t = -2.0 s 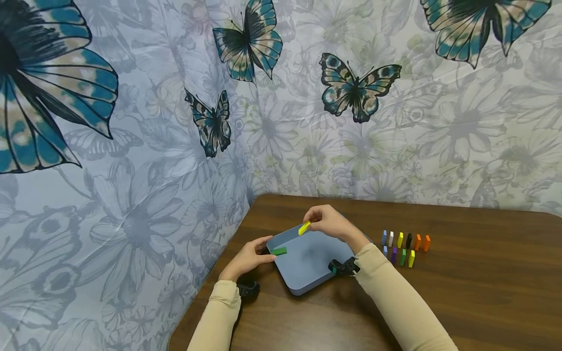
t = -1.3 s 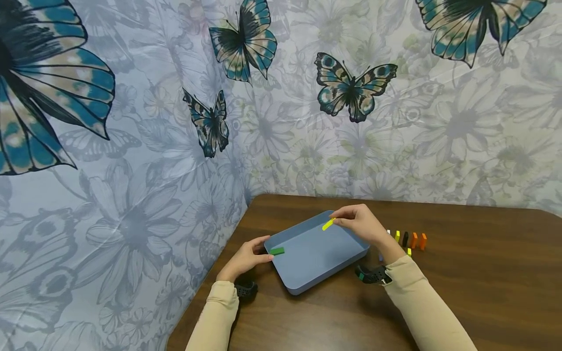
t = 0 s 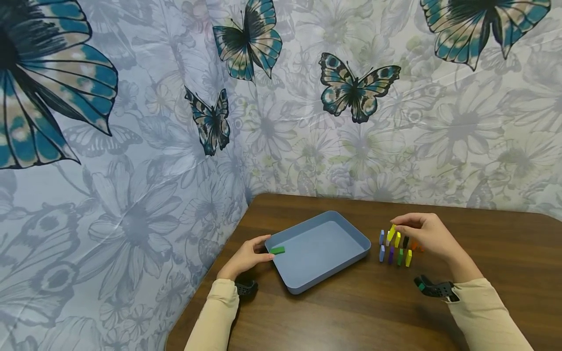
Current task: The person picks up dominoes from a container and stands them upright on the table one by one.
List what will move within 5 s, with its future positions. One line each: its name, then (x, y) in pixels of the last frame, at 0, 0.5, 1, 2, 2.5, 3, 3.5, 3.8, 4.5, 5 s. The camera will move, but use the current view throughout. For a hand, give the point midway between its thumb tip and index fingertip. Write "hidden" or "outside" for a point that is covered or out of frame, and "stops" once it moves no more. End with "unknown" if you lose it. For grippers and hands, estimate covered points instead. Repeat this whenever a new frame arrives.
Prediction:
yellow domino: (392, 232) (418, 242) (422, 252) (419, 258) stops
right hand: (396, 227) (422, 233) (427, 247) (422, 256) (421, 254) (421, 253) (423, 250) (423, 247) (388, 226) (345, 218)

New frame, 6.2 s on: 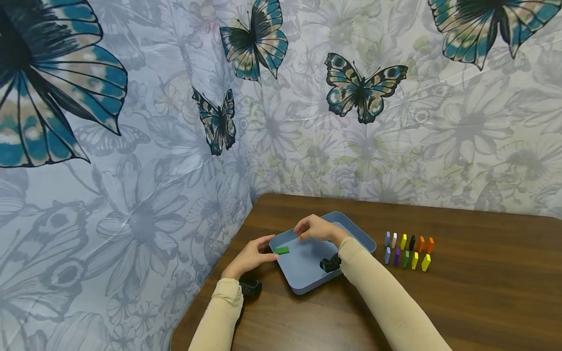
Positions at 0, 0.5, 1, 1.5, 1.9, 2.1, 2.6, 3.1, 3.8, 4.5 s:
green domino: (282, 251) (282, 251) (282, 251) (282, 251) (282, 250) (282, 250) (281, 250) (282, 250) (284, 249) (294, 243)
right hand: (296, 238) (289, 244) (286, 249) (286, 252) (286, 253) (286, 254) (287, 253) (287, 253) (289, 249) (296, 241)

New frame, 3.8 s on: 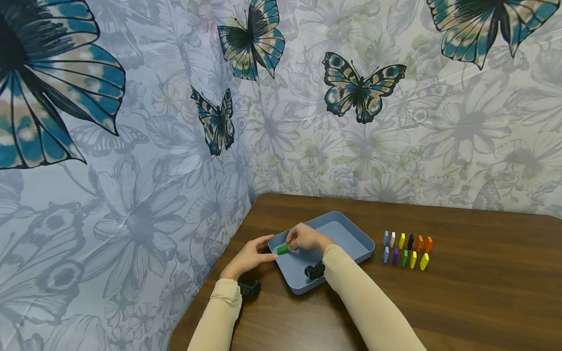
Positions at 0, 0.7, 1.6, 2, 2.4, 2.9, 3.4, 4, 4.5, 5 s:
green domino: (283, 249) (293, 243) (304, 234) (312, 233) (324, 234) (340, 232) (370, 232) (417, 234) (438, 241) (435, 255)
right hand: (287, 249) (294, 241) (305, 229) (314, 227) (324, 227) (341, 225) (372, 226) (422, 228) (443, 237) (438, 252)

